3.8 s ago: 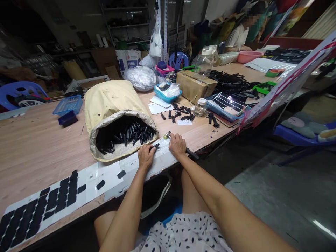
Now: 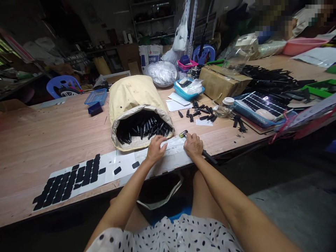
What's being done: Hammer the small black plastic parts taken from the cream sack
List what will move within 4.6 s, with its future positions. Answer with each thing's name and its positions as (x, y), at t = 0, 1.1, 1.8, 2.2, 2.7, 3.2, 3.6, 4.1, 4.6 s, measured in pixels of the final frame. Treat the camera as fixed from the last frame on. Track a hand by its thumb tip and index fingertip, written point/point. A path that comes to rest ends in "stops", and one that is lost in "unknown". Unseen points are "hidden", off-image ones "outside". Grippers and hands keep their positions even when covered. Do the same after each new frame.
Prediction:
small hammer with yellow-green head and black grip: (194, 145) (194, 145) (194, 145) (193, 145) (193, 145) (193, 145) (193, 145) (194, 143) (182, 149)
left hand: (165, 144)/(167, 140) (154, 142)/(156, 138) (144, 146)/(149, 139) (161, 134)/(163, 131) (165, 133)/(166, 133) (167, 142)/(170, 140) (168, 148)/(169, 142) (168, 146)/(169, 144) (169, 147)/(170, 145)
right hand: (187, 139)/(187, 136) (187, 139)/(186, 137) (187, 139)/(187, 137) (187, 139)/(186, 136) (187, 139)/(186, 136) (187, 139)/(186, 136) (186, 139)/(186, 136) (189, 137)/(185, 132) (180, 146)/(175, 141)

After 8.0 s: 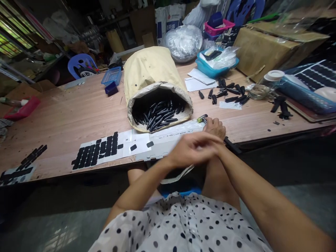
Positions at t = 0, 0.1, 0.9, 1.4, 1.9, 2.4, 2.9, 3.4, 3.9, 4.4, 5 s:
small hammer with yellow-green head and black grip: (215, 130) (214, 131) (214, 131) (213, 131) (204, 132) (197, 133) (215, 130) (214, 131) (213, 130) stops
small black plastic part: hidden (172, 120) (183, 127) (185, 128) (186, 128) (186, 128) (186, 129) (195, 174) hidden hidden hidden
left hand: (192, 137)/(195, 133) (173, 126)/(175, 124) (180, 129)/(179, 129) (183, 130)/(184, 129) (184, 130)/(185, 128) (184, 130)/(186, 128) (185, 131)/(186, 129) (190, 172)/(192, 169) (175, 170)/(177, 167) (150, 123)/(150, 122) (179, 128)/(181, 127)
right hand: (206, 124)/(206, 120) (206, 124)/(206, 120) (205, 124)/(206, 119) (206, 124)/(204, 120) (199, 128)/(194, 123) (194, 130)/(189, 125) (208, 123)/(205, 119) (206, 123)/(206, 120) stops

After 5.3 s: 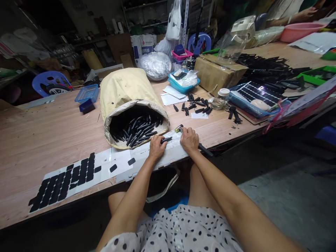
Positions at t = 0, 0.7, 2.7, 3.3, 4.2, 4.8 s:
small hammer with yellow-green head and black grip: (190, 139) (177, 143) (192, 140) (190, 140) (191, 139) (178, 142)
left hand: (164, 142)/(165, 140) (167, 142)/(168, 139) (159, 179)/(160, 177) (143, 128)/(144, 126) (165, 142)/(166, 139) (166, 142)/(167, 139)
right hand: (183, 133)/(182, 131) (174, 140)/(170, 136) (185, 134)/(184, 131) (184, 134)/(183, 131) (184, 134)/(183, 130) (176, 140)/(172, 136)

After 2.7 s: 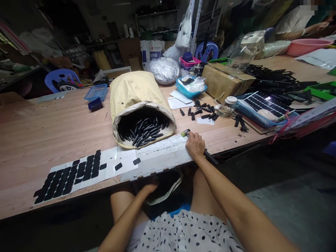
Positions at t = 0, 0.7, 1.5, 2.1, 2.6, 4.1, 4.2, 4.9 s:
small hammer with yellow-green head and black grip: (196, 144) (194, 144) (195, 144) (183, 146) (188, 143) (196, 143) stops
left hand: (161, 182)/(162, 180) (148, 129)/(149, 128) (169, 145)/(170, 142) (170, 145)/(171, 142) (170, 145)/(171, 142) (165, 175)/(166, 178) (164, 173)/(165, 176) (138, 142)/(138, 143)
right hand: (189, 138)/(188, 135) (188, 138)/(187, 135) (189, 138)/(187, 134) (180, 143)/(176, 140) (183, 139)/(179, 136) (188, 137)/(188, 134) stops

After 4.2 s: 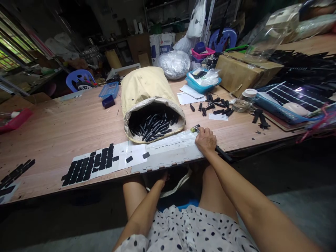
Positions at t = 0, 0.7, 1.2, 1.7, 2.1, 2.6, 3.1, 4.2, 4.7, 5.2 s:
small hammer with yellow-green head and black grip: (207, 140) (206, 140) (204, 140) (205, 141) (196, 143) (191, 145) (205, 140) (207, 140) (205, 140) (204, 141)
small black plastic part: hidden hidden (153, 135) (178, 138) (181, 139) (180, 140) (182, 140) hidden hidden hidden
left hand: (172, 169)/(173, 171) (148, 138)/(148, 138) (155, 137)/(154, 135) (176, 140)/(177, 137) (180, 141)/(180, 138) (181, 141)/(182, 139) (180, 141)/(181, 139) (169, 166)/(168, 165) (193, 180)/(191, 181) (193, 180)/(194, 180)
right hand: (199, 133)/(199, 131) (198, 134)/(198, 131) (197, 134)/(196, 131) (198, 133)/(196, 131) (191, 140)/(187, 136) (188, 141)/(183, 138) (198, 133)/(197, 130) (199, 133)/(198, 131) (198, 134)/(197, 131) (195, 135)/(195, 132)

